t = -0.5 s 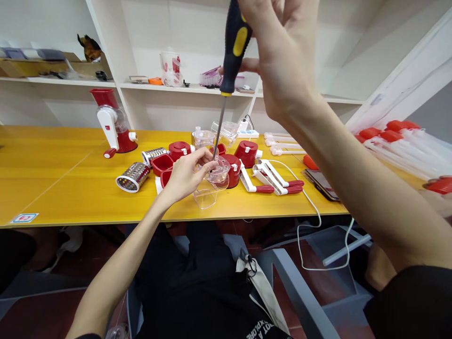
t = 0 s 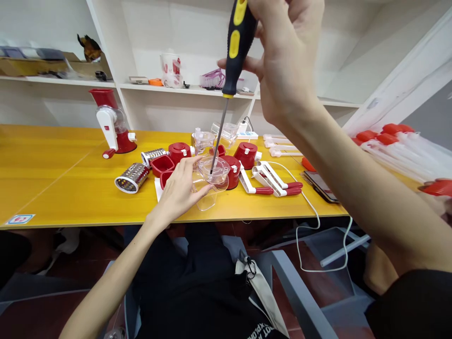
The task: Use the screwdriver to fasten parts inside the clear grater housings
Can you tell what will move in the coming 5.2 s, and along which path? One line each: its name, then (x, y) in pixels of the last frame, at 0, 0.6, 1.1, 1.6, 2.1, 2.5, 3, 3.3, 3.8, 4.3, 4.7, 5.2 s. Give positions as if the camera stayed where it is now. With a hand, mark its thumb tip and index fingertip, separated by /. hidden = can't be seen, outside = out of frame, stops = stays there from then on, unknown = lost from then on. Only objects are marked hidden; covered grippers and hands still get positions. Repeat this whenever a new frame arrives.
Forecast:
black and yellow screwdriver: (230, 88) (223, 87) (224, 86) (220, 86) (224, 86) (229, 86) (237, 92) (246, 94) (277, 95) (259, 102) (263, 110) (262, 109)
right hand: outside outside outside outside outside (234, 9)/outside (246, 40)/(255, 26) (257, 41)/(269, 31) (310, 36)/(331, 29) (279, 46)/(303, 34) (282, 64)/(296, 65) (283, 62)/(295, 61)

